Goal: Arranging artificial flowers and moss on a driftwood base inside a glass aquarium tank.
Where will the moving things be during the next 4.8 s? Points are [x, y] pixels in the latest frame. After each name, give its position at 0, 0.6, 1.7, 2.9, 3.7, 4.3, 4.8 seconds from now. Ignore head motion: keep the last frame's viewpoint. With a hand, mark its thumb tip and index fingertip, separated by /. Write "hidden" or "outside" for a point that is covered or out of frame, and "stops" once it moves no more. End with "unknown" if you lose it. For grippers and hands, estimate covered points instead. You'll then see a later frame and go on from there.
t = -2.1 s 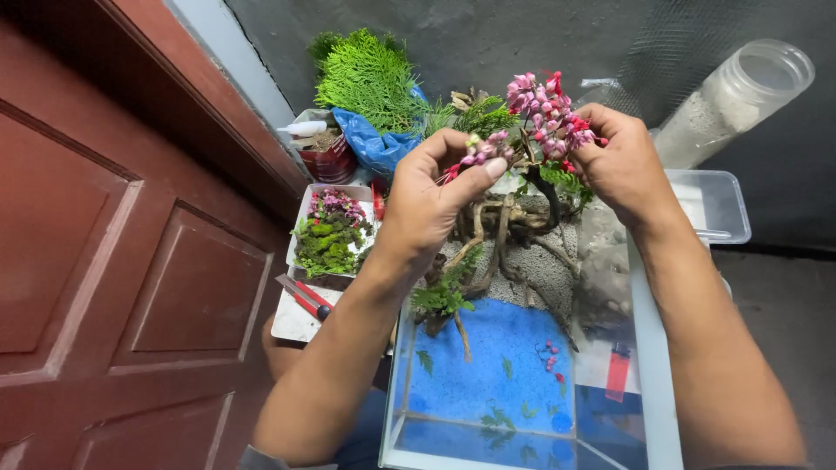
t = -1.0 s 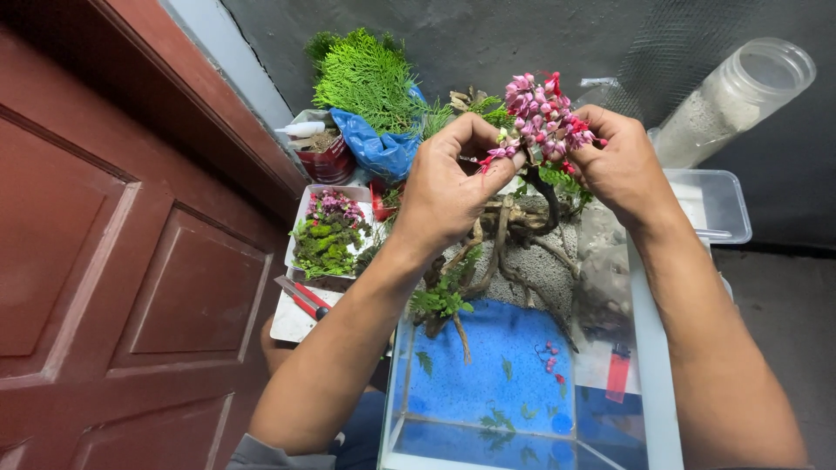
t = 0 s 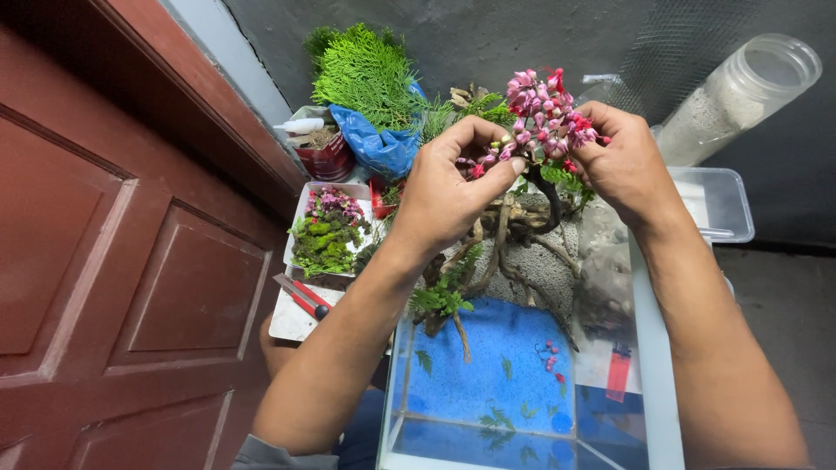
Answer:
small pink flower sprig with red tip and pale buds: [492, 157] [492, 164] [464, 168] hidden hidden [502, 176] [493, 176]
left hand: [514, 166]/[510, 149] [508, 165]/[515, 153] [505, 151]/[515, 135] [523, 161]/[535, 164] [505, 163]/[531, 155] [479, 194]/[514, 120] [525, 166]/[517, 153]

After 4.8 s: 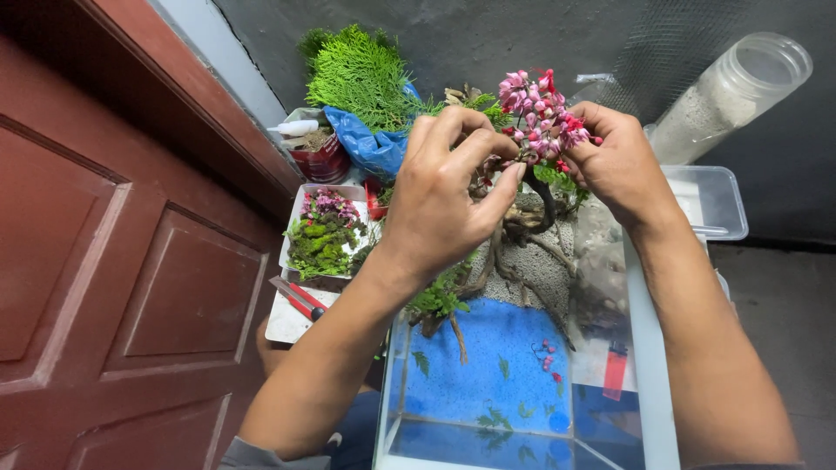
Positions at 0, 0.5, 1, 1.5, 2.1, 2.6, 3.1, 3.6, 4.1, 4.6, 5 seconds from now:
small pink flower sprig with red tip and pale buds: [487, 176] hidden hidden hidden [484, 174] [484, 178] hidden hidden hidden [500, 195] [500, 195]
left hand: [519, 166]/[510, 153] [524, 160]/[517, 152] [530, 163]/[517, 157] [523, 161]/[514, 156] [518, 161]/[517, 159] [519, 164]/[516, 162] [513, 163]/[516, 159] [515, 163]/[514, 161] [509, 165]/[509, 163] [417, 165]/[418, 148] [341, 208]/[345, 197]

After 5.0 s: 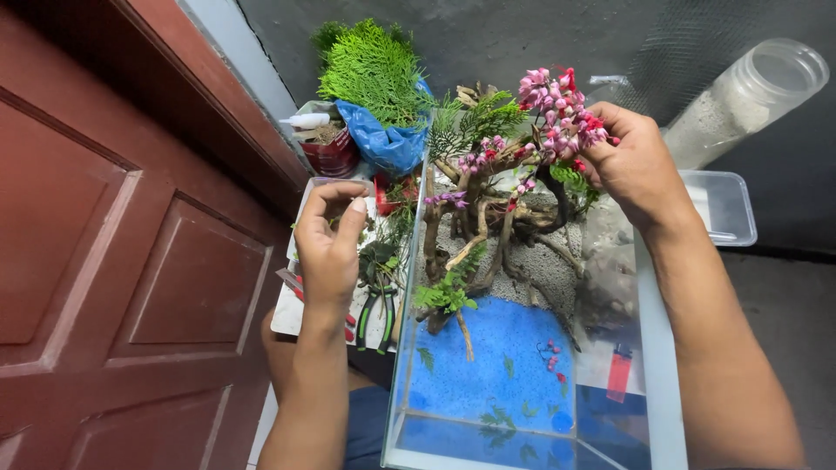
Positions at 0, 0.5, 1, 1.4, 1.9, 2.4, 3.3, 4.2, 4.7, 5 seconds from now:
left hand: [357, 201]/[361, 190] [427, 212]/[424, 195] [542, 171]/[542, 158] [541, 168]/[540, 161] [540, 161]/[542, 153] [543, 160]/[543, 150] [540, 163]/[530, 175] [550, 165]/[540, 160] [542, 166]/[539, 162] [535, 163]/[539, 164]

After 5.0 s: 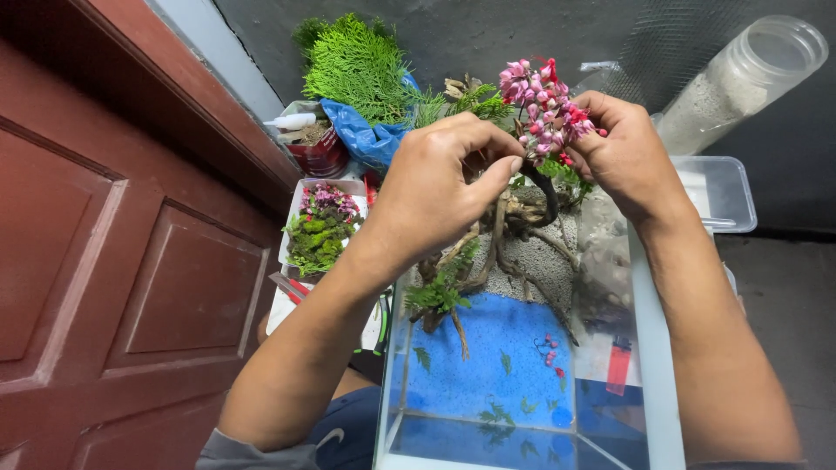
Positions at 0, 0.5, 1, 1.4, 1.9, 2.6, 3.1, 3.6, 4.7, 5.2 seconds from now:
small pink-purple flower sprig with thin dark stem: hidden hidden hidden hidden hidden hidden hidden hidden [314, 222] [363, 252]
left hand: [515, 159]/[519, 160] [527, 164]/[526, 144] [513, 164]/[521, 144] [508, 165]/[519, 158] [494, 174]/[504, 143] [305, 194]/[310, 181] [324, 201]/[312, 192] [306, 194]/[308, 192] [311, 224]/[312, 207] [345, 266]/[345, 242]

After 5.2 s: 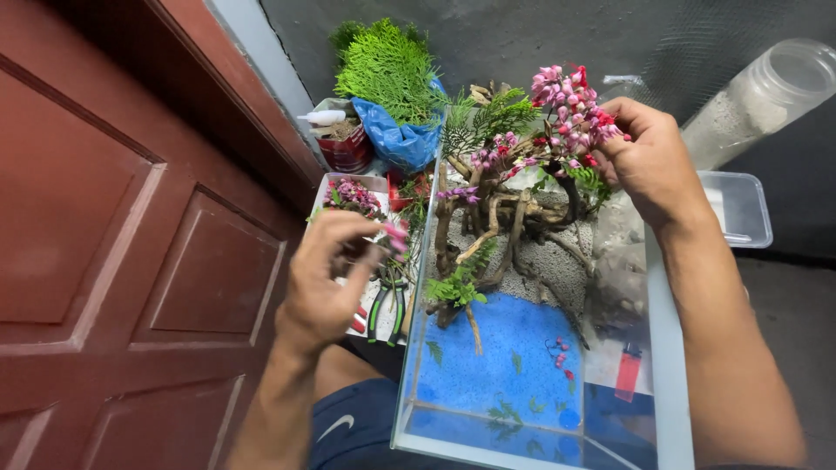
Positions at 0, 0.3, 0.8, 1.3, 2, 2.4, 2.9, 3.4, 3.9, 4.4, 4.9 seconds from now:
small pink-purple flower sprig with thin dark stem: [395, 238] [500, 272] [546, 332] [550, 336] [554, 327] [553, 329] [557, 323] [566, 308] [563, 252] [501, 240] [578, 228]
left hand: [376, 251]/[379, 227] [467, 294]/[502, 289] [489, 351]/[540, 355] [507, 349]/[532, 350] [528, 337]/[518, 327] [527, 337]/[514, 330] [527, 339]/[512, 333] [531, 370]/[498, 356] [486, 292]/[489, 270] [405, 197]/[429, 187] [475, 185]/[479, 175]
right hand: [588, 134]/[589, 134] [616, 120]/[601, 119] [709, 170]/[684, 159] [533, 358]/[522, 333] [543, 339]/[541, 330] [537, 341]/[539, 333] [541, 334]/[544, 333] [551, 321]/[554, 316] [557, 264]/[559, 258] [503, 250]/[510, 238] [584, 245]/[580, 237]

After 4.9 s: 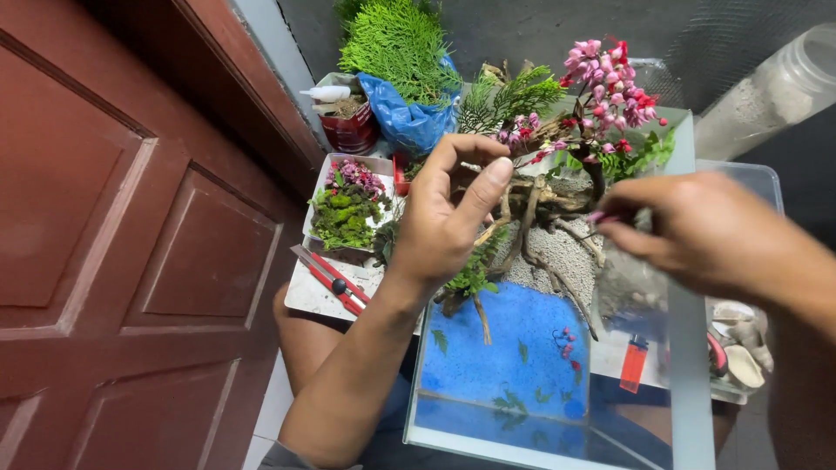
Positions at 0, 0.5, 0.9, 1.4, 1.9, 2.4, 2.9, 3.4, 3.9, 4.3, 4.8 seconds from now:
small pink-purple flower sprig with thin dark stem: [598, 217] [642, 171] [637, 174] [634, 176] [644, 173] [621, 164] [596, 154] hidden hidden hidden hidden
left hand: [504, 169]/[505, 158] [523, 181]/[516, 181] [523, 184]/[517, 183] [521, 182]/[514, 183] [520, 184]/[514, 186] [523, 185]/[516, 187] [565, 237]/[561, 224] [536, 197]/[532, 200] [529, 193]/[523, 201] stops
right hand: [605, 236]/[600, 227] [645, 185]/[642, 183] [639, 188]/[636, 184] [630, 191]/[629, 185] [639, 187]/[639, 182] [616, 176]/[624, 165] [596, 161]/[594, 168] [581, 173]/[583, 168] [553, 174]/[573, 178] [550, 179]/[568, 183] [545, 179]/[575, 184]

